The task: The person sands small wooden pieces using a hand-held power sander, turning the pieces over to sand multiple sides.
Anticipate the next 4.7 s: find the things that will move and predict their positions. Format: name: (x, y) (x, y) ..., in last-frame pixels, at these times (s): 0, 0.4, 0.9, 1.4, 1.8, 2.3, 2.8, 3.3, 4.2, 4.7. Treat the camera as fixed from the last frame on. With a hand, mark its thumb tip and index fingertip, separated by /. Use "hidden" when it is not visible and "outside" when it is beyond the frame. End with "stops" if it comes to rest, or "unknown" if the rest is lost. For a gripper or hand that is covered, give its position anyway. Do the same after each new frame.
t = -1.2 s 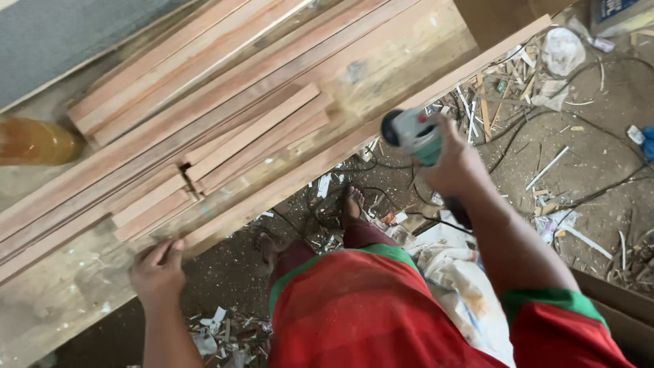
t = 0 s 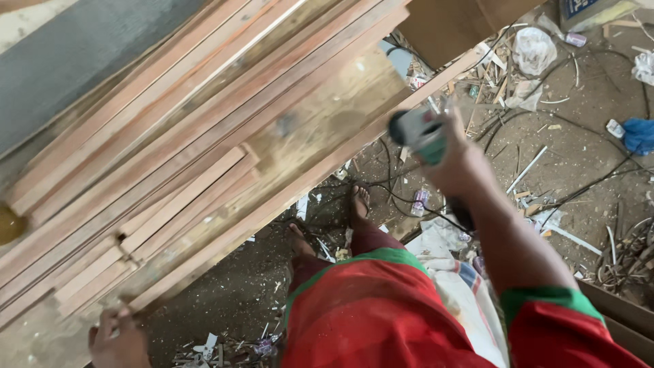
green and black power sander: (435, 149) (427, 149) (495, 98) (495, 104) (562, 72) (539, 155) (536, 143) (525, 145) (508, 131) (501, 130)
long wooden strip: (305, 179) (309, 181) (316, 175) (314, 176) (315, 173) (315, 170) (326, 169) (280, 208) (299, 192) (298, 189)
left hand: (124, 312)/(124, 311) (266, 209)/(240, 201) (283, 193)/(249, 191) (281, 194)/(245, 196) (286, 194)/(252, 190) (370, 142)/(356, 129) (350, 160)/(336, 149) (307, 196)/(292, 189) (359, 162)/(334, 168) (351, 156)/(337, 148)
right hand: (422, 166)/(433, 119) (431, 160)/(426, 121) (501, 118)/(496, 69) (493, 114)/(498, 73) (553, 83)/(575, 44) (522, 158)/(546, 128) (524, 144)/(542, 116) (514, 149)/(527, 120) (496, 137)/(494, 100) (492, 139)/(484, 102)

